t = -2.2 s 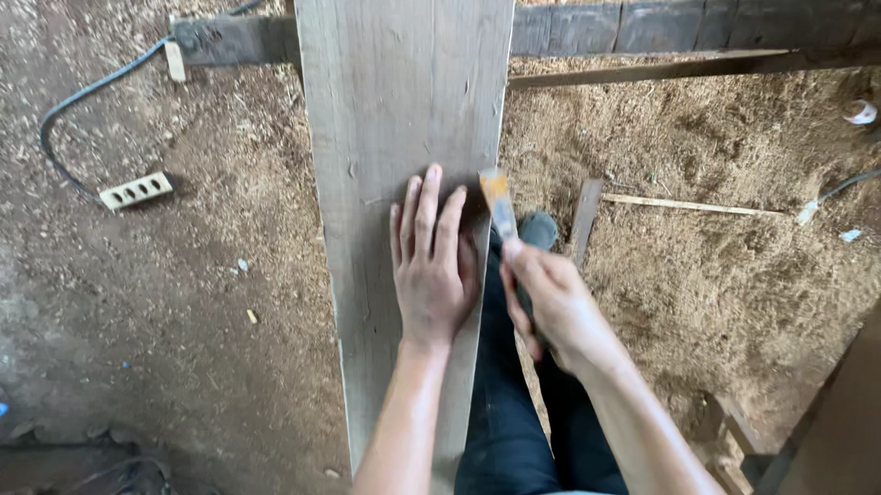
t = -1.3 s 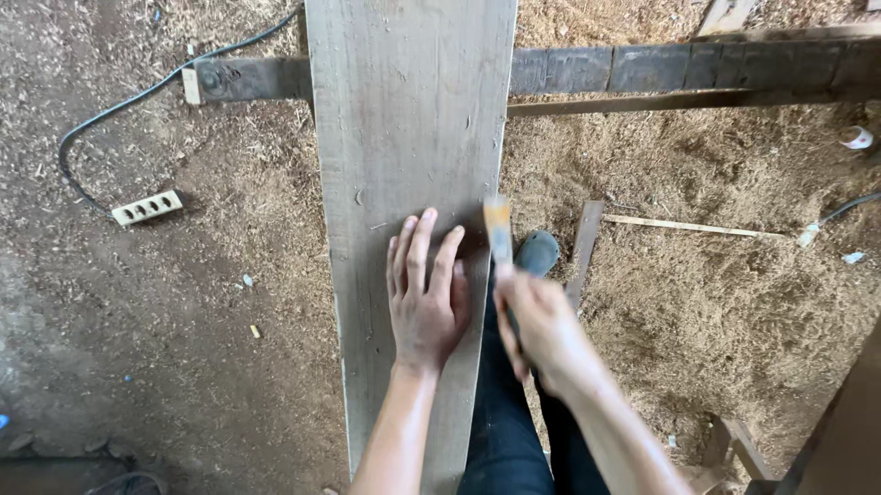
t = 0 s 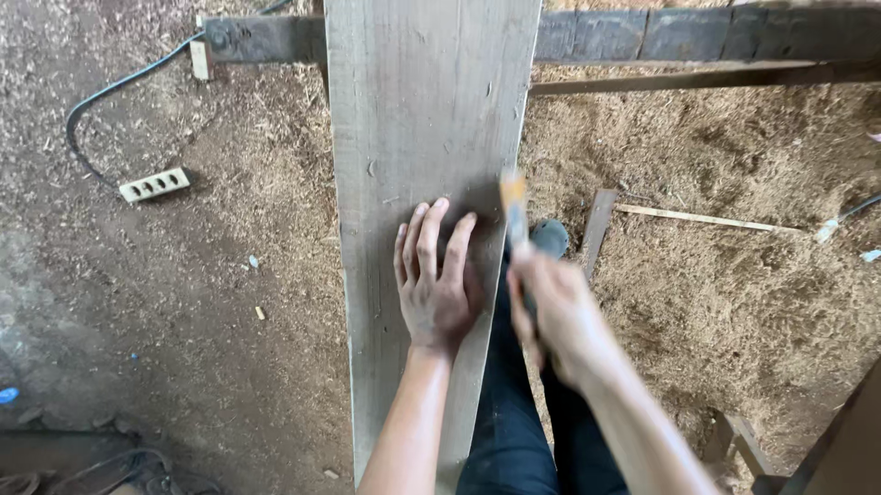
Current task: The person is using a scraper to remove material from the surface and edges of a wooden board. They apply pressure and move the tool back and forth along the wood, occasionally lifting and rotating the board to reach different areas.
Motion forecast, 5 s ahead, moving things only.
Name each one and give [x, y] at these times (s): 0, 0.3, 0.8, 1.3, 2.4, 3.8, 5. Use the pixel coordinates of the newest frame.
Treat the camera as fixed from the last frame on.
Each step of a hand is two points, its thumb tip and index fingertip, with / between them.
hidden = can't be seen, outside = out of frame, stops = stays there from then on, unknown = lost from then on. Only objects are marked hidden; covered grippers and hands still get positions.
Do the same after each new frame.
rusty metal scraper with dark handle: [516, 220] [529, 182] [513, 251] [511, 267] [522, 213] [516, 266] [525, 266]
right hand: [523, 256]/[510, 295] [534, 231]/[519, 270] [520, 278]/[513, 318] [508, 280]/[506, 318] [536, 236]/[529, 277] [519, 290]/[516, 323] [533, 272]/[537, 312]

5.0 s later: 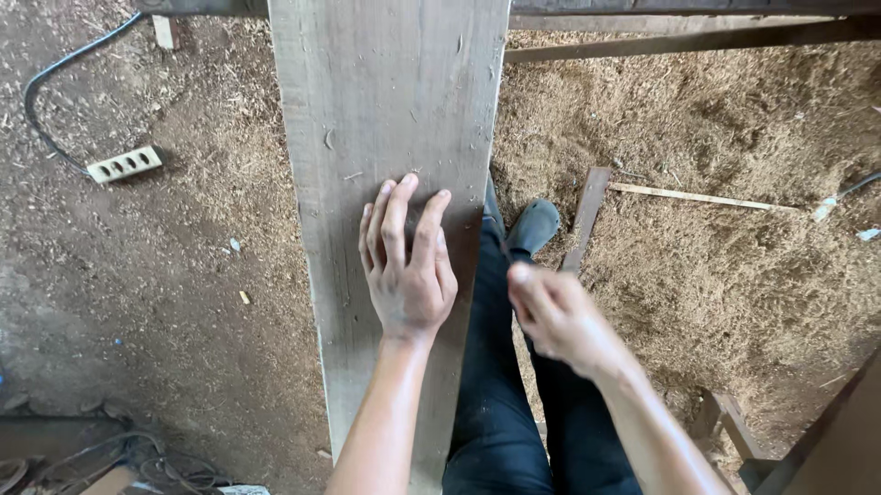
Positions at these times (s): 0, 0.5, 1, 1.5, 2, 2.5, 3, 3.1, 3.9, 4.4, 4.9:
rusty metal scraper with dark handle: [504, 250] [491, 240] [498, 252] [503, 158] [503, 214] [498, 134] [506, 117] [510, 129] [439, 111] [442, 170] [447, 245]
long grey-brown wooden board: [392, 213] [391, 211] [393, 213] [392, 196] [389, 184] [389, 178] [388, 177] [394, 177] [326, 163] [327, 176] [346, 172]
left hand: [435, 227]/[441, 191] [434, 222]/[439, 187] [436, 219]/[442, 185] [435, 224]/[442, 190] [430, 228]/[428, 184] [433, 218]/[431, 176] [434, 220]/[432, 177] [434, 220]/[433, 179] [375, 213]/[365, 169] [373, 219]/[359, 171] [386, 285]/[380, 248]
right hand: [513, 257]/[516, 300] [506, 277]/[515, 312] [509, 259]/[515, 306] [503, 214]/[509, 236] [505, 251]/[509, 275] [498, 167]/[496, 208] [509, 150]/[514, 173] [507, 164]/[514, 191] [443, 139]/[460, 178] [396, 178]/[410, 175] [406, 253]/[417, 231]

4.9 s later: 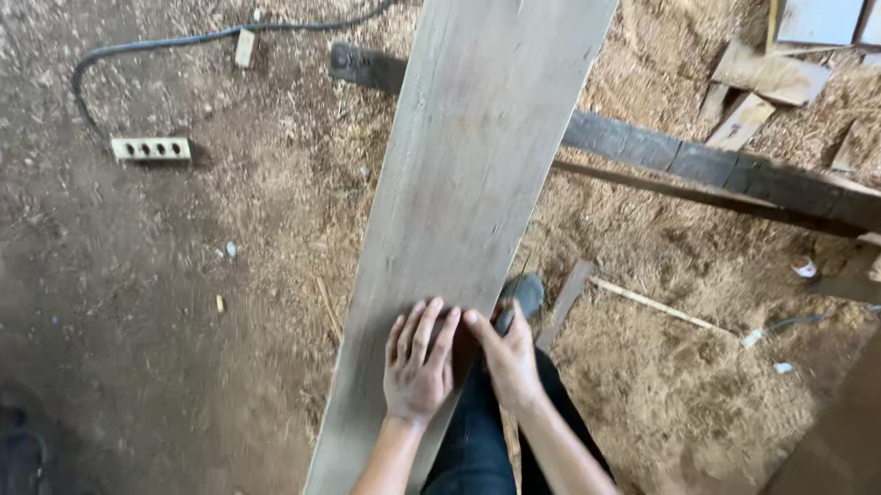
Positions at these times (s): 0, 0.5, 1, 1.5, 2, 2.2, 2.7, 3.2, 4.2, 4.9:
rusty metal scraper with dark handle: [504, 320] [519, 323] [506, 325] [533, 312] [517, 335] [513, 331] [511, 312] [513, 333] [501, 284] [515, 316]
long grey-brown wooden board: [440, 247] [444, 273] [434, 284] [450, 264] [452, 261] [449, 266] [447, 268] [450, 274] [449, 260] [450, 265]
left hand: [451, 342]/[458, 311] [471, 338]/[465, 298] [469, 349]/[462, 307] [483, 324]/[487, 291] stops
right hand: [471, 319]/[479, 304] [491, 314]/[492, 298] [488, 318]/[483, 308] [526, 336]/[515, 340] [526, 355]/[510, 392] [523, 355]/[504, 389] [517, 346]/[501, 376] [509, 343]/[499, 379] [505, 326]/[494, 353] [510, 340]/[500, 369]

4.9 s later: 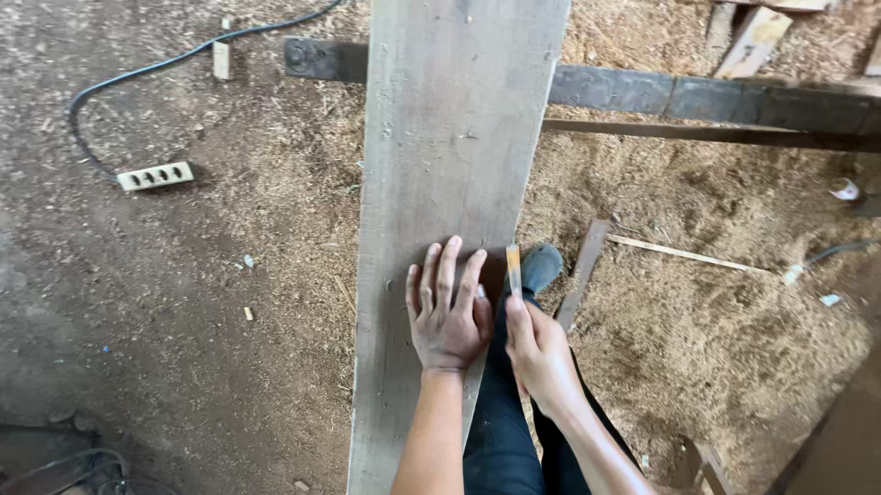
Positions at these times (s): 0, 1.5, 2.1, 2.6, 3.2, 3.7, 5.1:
rusty metal scraper with dark handle: [515, 276] [541, 283] [520, 280] [531, 239] [507, 272] [537, 232] [531, 250]
long grey-brown wooden board: [439, 234] [442, 236] [436, 251] [440, 244] [439, 240] [440, 238] [445, 253]
left hand: [476, 288]/[479, 252] [482, 278]/[483, 246] [485, 279]/[475, 233] [480, 277]/[468, 232] [481, 277]/[470, 231] [480, 275]/[470, 231] [482, 282]/[472, 238]
right hand: [512, 301]/[505, 332] [542, 335]/[530, 308] [530, 307]/[525, 335] [535, 275]/[527, 309] [520, 314]/[516, 333] [537, 270]/[528, 301] [535, 295]/[529, 330]

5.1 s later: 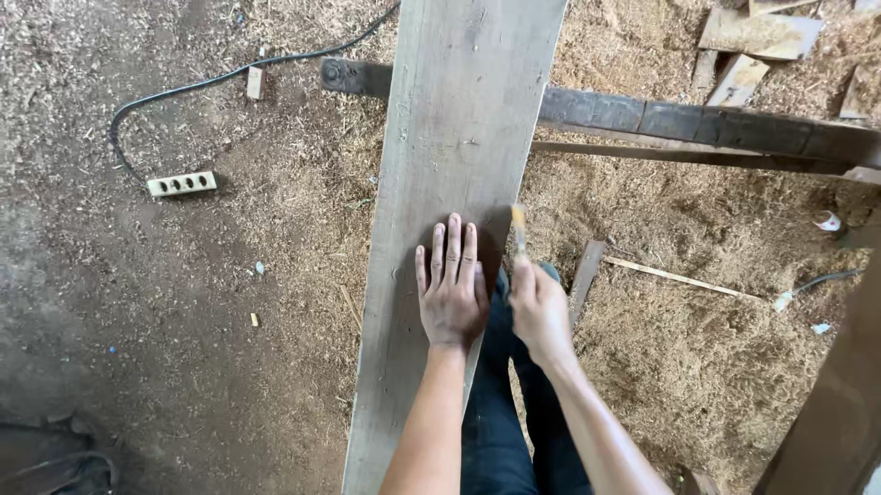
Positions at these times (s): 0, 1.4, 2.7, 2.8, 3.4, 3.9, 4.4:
rusty metal scraper with dark handle: [519, 237] [512, 209] [511, 238] [510, 216] [511, 244] [519, 217] [525, 185]
left hand: [474, 261]/[466, 222] [468, 256]/[461, 217] [472, 262]/[464, 216] [473, 259]/[462, 218] [474, 260]/[464, 217] [477, 255]/[467, 212] [478, 246]/[468, 200]
right hand: [522, 277]/[515, 309] [517, 234]/[517, 268] [517, 242]/[515, 281] [521, 244]/[515, 282] [513, 259]/[510, 294] [518, 246]/[515, 283] [520, 218]/[517, 259]

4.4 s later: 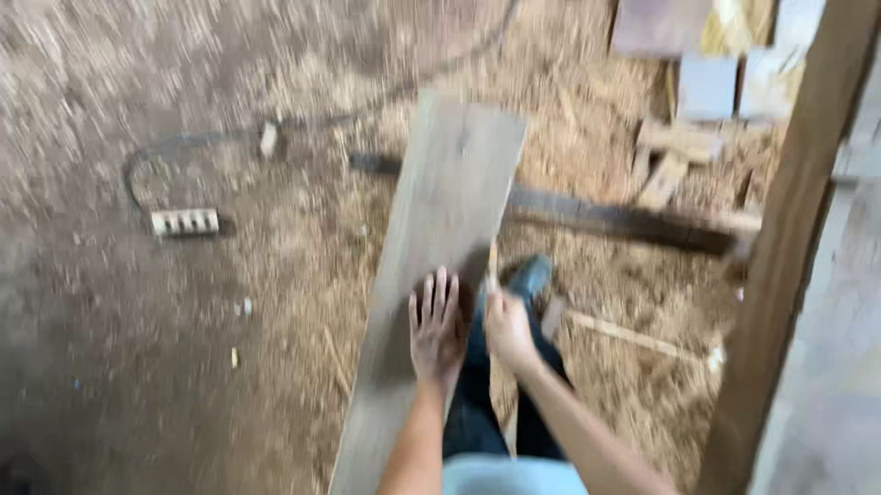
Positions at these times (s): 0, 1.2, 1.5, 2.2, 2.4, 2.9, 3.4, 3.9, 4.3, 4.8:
rusty metal scraper with dark handle: [493, 268] [483, 289] [485, 287] [487, 270] [484, 294] [493, 259] [485, 268] [488, 274] [491, 260] [522, 247]
left hand: [457, 310]/[451, 276] [464, 296]/[456, 262] stops
right hand: [488, 291]/[485, 321] [483, 297]/[478, 326] [486, 288]/[481, 317] [485, 296]/[480, 322] [484, 294]/[481, 321] [488, 289]/[484, 317] [489, 287]/[487, 316] [485, 277]/[482, 307] [490, 263]/[487, 292] [495, 265]/[497, 276]

